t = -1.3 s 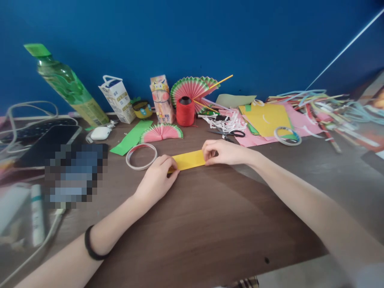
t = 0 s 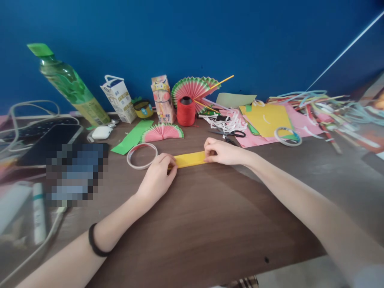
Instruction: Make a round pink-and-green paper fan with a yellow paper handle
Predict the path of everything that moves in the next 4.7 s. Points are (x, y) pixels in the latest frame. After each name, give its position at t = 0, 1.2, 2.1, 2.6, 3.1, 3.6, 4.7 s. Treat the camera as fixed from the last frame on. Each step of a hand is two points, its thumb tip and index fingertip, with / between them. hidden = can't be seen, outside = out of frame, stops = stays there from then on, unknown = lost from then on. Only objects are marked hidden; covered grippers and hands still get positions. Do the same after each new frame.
left hand: (174, 166)/(175, 170) (173, 164)/(173, 168) (171, 164)/(172, 166) (169, 160)/(170, 162) (170, 161)/(169, 166) (170, 160)/(168, 163) (177, 168)/(176, 159)
right hand: (204, 161)/(211, 160) (206, 159)/(211, 159) (206, 160)/(209, 158) (204, 157)/(211, 156) (204, 157)/(208, 156) (205, 157)/(210, 158) (203, 153)/(203, 155)

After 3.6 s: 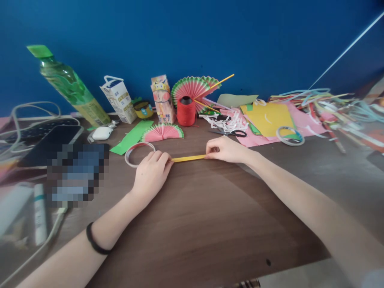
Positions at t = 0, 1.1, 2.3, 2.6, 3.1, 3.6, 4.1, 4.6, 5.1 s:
yellow paper sheet: (188, 158) (187, 157) (185, 154) (183, 151) (186, 146) (185, 145) (182, 143) (180, 143) (174, 137)
yellow paper sheet: (271, 118) (271, 118) (271, 118) (271, 118) (271, 118) (271, 118) (272, 115) (272, 112) (274, 110)
left hand: (170, 160)/(168, 164) (177, 168)/(176, 160) (172, 169)/(172, 153) (173, 168)/(169, 151) (179, 161)/(173, 144) (180, 159)/(179, 144) (180, 158)/(175, 146) (168, 152)/(172, 147) (157, 145)/(165, 142)
right hand: (206, 157)/(211, 158) (204, 153)/(203, 155) (205, 157)/(196, 151) (201, 158)/(196, 144) (200, 156)/(200, 141) (200, 157)/(201, 141) (249, 124)/(252, 119) (262, 122)/(262, 123) (262, 115)/(268, 120)

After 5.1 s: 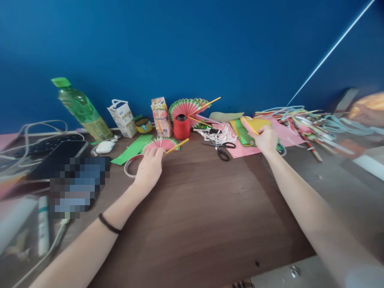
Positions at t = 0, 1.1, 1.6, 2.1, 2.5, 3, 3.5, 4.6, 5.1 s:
yellow paper sheet: (172, 150) (149, 145) stops
yellow paper sheet: (257, 125) (191, 168) (185, 164) (185, 167) stops
left hand: (156, 157)/(164, 154) (161, 156)/(164, 154) (180, 189)/(176, 190) (179, 185)/(173, 191) (175, 183)/(169, 188) (175, 184)/(168, 187) (175, 184)/(168, 187) (166, 186)/(164, 189) (167, 187)/(163, 189)
right hand: (248, 129)/(254, 134) (192, 183)/(188, 183) (190, 184)/(187, 182) (192, 184)/(198, 183) (193, 180)/(199, 182) (194, 182)/(202, 183) (195, 183)/(203, 182) (195, 183)/(203, 182) (198, 184)/(206, 182)

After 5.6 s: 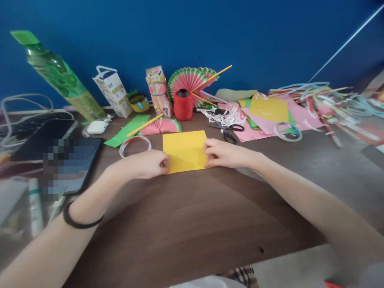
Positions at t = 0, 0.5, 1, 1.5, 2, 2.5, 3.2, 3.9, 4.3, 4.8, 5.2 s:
left hand: (165, 171)/(161, 174) (165, 171)/(161, 173) (165, 171)/(161, 174) (165, 171)/(162, 173) (164, 171)/(163, 172) (189, 181)/(199, 170) (195, 193)/(196, 171) (190, 196)/(192, 173) (192, 200)/(191, 176) (188, 192)/(191, 175) (171, 173)/(174, 178)
right hand: (204, 168)/(213, 164) (211, 165)/(219, 160) (214, 164)/(213, 163) (214, 165)/(213, 170) (212, 164)/(220, 168) (200, 165)/(217, 167) (202, 166)/(218, 166) stops

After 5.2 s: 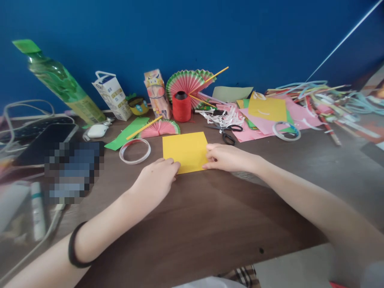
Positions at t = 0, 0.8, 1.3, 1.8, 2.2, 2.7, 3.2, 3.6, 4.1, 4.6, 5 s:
left hand: (170, 175)/(174, 179) (167, 169)/(168, 175) (167, 166)/(162, 173) (166, 166)/(161, 174) (166, 165)/(161, 172) (167, 173)/(180, 174) (172, 173)/(184, 170) (165, 169)/(169, 174) (170, 169)/(167, 172) (168, 167)/(166, 172) (166, 164)/(166, 169)
right hand: (203, 168)/(217, 166) (209, 167)/(207, 169) (207, 165)/(209, 166) (206, 165)/(213, 165) (207, 165)/(212, 164) (206, 163)/(197, 168) (210, 166)/(193, 170) (214, 163)/(210, 168) (208, 167)/(213, 165) (208, 165)/(213, 165) (207, 163)/(212, 163)

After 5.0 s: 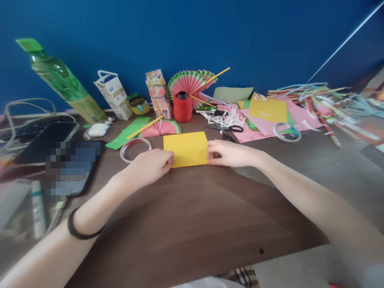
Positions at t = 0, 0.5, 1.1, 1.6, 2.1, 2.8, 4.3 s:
left hand: (167, 164)/(167, 169) (167, 163)/(166, 168) (168, 162)/(167, 163) (173, 166)/(181, 166) (179, 164)/(179, 166) (176, 161)/(177, 165) (175, 160)/(175, 165)
right hand: (208, 163)/(212, 163) (208, 159)/(212, 161) (208, 160)/(219, 158) (209, 163)/(191, 166) (199, 166)/(190, 166) (199, 159)/(198, 162) (199, 159)/(202, 161)

